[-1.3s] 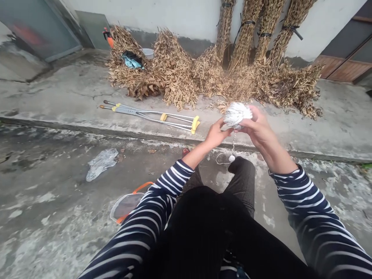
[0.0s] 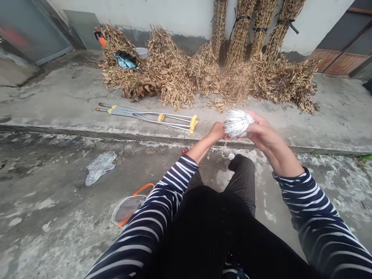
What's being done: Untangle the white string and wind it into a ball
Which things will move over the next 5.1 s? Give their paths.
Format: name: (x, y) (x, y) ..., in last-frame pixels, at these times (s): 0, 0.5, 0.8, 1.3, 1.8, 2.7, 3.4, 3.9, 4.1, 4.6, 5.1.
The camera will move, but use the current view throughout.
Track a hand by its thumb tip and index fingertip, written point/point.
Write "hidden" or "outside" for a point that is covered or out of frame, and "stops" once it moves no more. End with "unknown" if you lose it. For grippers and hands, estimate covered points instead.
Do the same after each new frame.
large ball of white string: (237, 124) (254, 112) (240, 116) (238, 115) (232, 132) (235, 84) (249, 90) (241, 103) (240, 108) (238, 118) (257, 100)
left hand: (232, 129)/(231, 131) (234, 129)/(230, 132) (238, 125)/(235, 116) (235, 126)/(232, 134) (224, 144)/(220, 150) (228, 124)/(226, 131) (215, 126)/(216, 116) (236, 114)/(234, 119) (234, 116)/(231, 123) (234, 123)/(233, 125) (226, 143)/(225, 145)
right hand: (239, 129)/(235, 116) (253, 118)/(253, 98) (242, 121)/(240, 106) (238, 120)/(236, 111) (231, 140)/(233, 127) (232, 92)/(238, 79) (247, 98)/(252, 84) (241, 108)/(243, 100) (241, 111)/(242, 105) (242, 122)/(240, 111) (257, 105)/(261, 95)

